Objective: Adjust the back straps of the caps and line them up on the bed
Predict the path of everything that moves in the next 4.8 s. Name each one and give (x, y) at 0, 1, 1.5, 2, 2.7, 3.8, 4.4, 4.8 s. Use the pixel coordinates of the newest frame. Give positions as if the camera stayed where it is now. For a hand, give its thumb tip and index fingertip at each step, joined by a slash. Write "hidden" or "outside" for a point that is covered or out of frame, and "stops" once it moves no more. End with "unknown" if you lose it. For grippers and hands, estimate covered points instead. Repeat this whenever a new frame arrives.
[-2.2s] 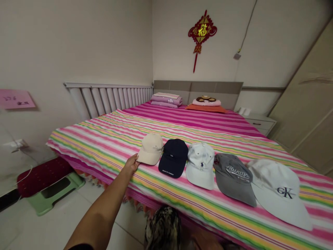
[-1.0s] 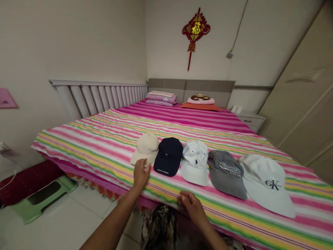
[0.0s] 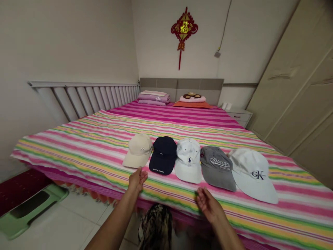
navy cap: (163, 155) (163, 155) (163, 155) (163, 155) (163, 155) (165, 155) (163, 153) (163, 142)
white CK cap: (253, 174) (253, 174) (253, 174) (253, 174) (253, 174) hidden (236, 162) (238, 164)
left hand: (142, 167)/(143, 170) (144, 170)/(144, 173) (173, 241)/(176, 246) (164, 220)/(167, 215) (158, 197)/(154, 181) (157, 167)/(157, 167) (156, 162)/(156, 158) (155, 156)/(154, 150)
right hand: (202, 187)/(202, 188) (216, 188)/(218, 189) (189, 222)/(188, 232) unknown

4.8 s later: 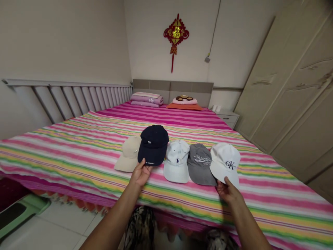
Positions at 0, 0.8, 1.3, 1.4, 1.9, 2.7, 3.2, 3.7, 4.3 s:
beige cap: (129, 154) (129, 154) (132, 152) (132, 150) (159, 143) (149, 151) (161, 164) (187, 190) (197, 248)
navy cap: (153, 144) (167, 146) (162, 162) stops
gray Always cap: (201, 164) (201, 164) (201, 164) (203, 164) (201, 142) (180, 154) (187, 163) stops
white CK cap: (226, 164) (225, 164) (226, 164) (229, 163) (227, 135) (203, 153) stops
left hand: (146, 159)/(146, 152) (158, 160)/(160, 157) (134, 165)/(133, 167) (134, 163)/(133, 164) (157, 164)/(154, 162) (148, 167)/(144, 167) (162, 197)/(158, 189) (154, 186)/(165, 187) (184, 203)/(182, 196)
right hand: (222, 177)/(222, 177) (221, 178)/(222, 179) (221, 176)/(221, 177) (221, 171)/(220, 171) (218, 149)/(212, 144) (194, 161)/(191, 168) (187, 160)/(180, 162) (204, 193)/(200, 178) (228, 212)/(207, 199)

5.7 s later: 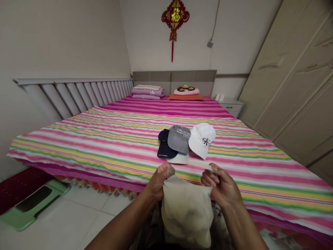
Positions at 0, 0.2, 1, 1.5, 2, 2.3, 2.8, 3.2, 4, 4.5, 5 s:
beige cap: (187, 210) (182, 206) (156, 190) (127, 145) (131, 143) (131, 145) stops
white CK cap: (202, 140) (202, 140) (202, 140) (202, 140) (202, 140) (202, 138) (230, 139) (202, 177) (195, 220) (182, 210) (166, 199)
left hand: (174, 172)/(171, 175) (168, 166)/(166, 168) (141, 202)/(148, 191) (119, 157)/(122, 152) (123, 150)/(123, 152) (125, 152)/(124, 149) (176, 155)/(180, 152) (180, 161)/(183, 151) (192, 180)/(189, 179) (171, 163)/(170, 162) (144, 200)/(154, 195)
right hand: (210, 167)/(214, 175) (209, 163)/(205, 166) (180, 163)/(179, 162) (177, 173)/(172, 175) (202, 162)/(200, 160) (203, 155)/(206, 153) (214, 167)/(218, 162) (210, 189)/(207, 180) (199, 178)/(202, 184) (206, 175)/(196, 176) (188, 165)/(183, 162)

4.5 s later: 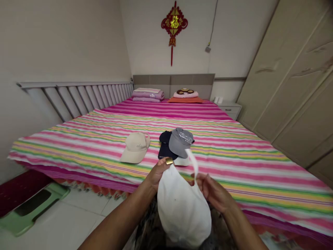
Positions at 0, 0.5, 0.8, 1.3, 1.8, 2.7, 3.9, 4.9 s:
gray Always cap: (181, 142) (181, 142) (181, 142) (181, 142) (181, 142) (185, 169) (191, 215) (186, 214)
white CK cap: (184, 208) (170, 199) (163, 194) (132, 129) (133, 135) (135, 144) stops
left hand: (172, 164)/(171, 163) (146, 201)/(155, 196) (147, 214)/(152, 204) (123, 142)/(125, 140) unknown
right hand: (207, 175)/(197, 177) (188, 166)/(184, 164) (181, 159)/(177, 157) (187, 172)/(185, 170) (188, 158)/(190, 159) (204, 193)/(203, 195) (195, 177)/(196, 182) (197, 188)/(190, 186)

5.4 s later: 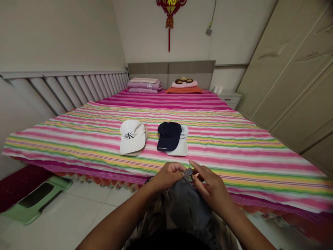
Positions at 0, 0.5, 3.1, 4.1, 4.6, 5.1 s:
navy cap: (169, 136) (169, 136) (169, 136) (169, 136) (165, 132) (161, 156)
gray Always cap: (187, 203) (188, 203) (143, 173) (130, 135) stops
left hand: (187, 175)/(188, 175) (189, 176)/(188, 177) (142, 186)/(145, 178) (123, 140)/(124, 139) (148, 148)/(149, 147) (145, 147)/(148, 147)
right hand: (195, 175)/(188, 164) (196, 172)/(193, 174) (161, 139)/(157, 143) (173, 149)/(175, 151) (168, 136)/(173, 140) (178, 178)/(177, 179)

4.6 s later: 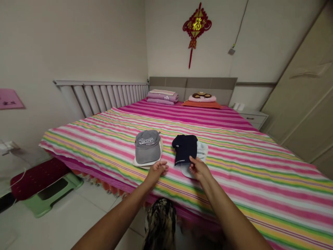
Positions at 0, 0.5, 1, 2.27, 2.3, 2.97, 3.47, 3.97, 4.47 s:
navy cap: (185, 149) (183, 180) outside outside outside (190, 227) (152, 140) (150, 143) (149, 146)
pale blue-white polo logo cap: (201, 152) (201, 152) (201, 152) (201, 152) (201, 152) (201, 152) (201, 152) (201, 152) (197, 165)
left hand: (165, 164)/(165, 162) (164, 163)/(167, 164) (183, 205)/(183, 194) (189, 194)/(188, 197) (188, 193)/(187, 196) (158, 225)/(165, 213) (137, 138)/(136, 130) unknown
right hand: (188, 155)/(193, 160) (201, 213)/(199, 212) (220, 211)/(205, 202) (230, 194)/(230, 200) (228, 195)/(226, 200) (211, 183)/(208, 181) (205, 181)/(198, 179) (201, 179)/(203, 180) (204, 182)/(205, 177)

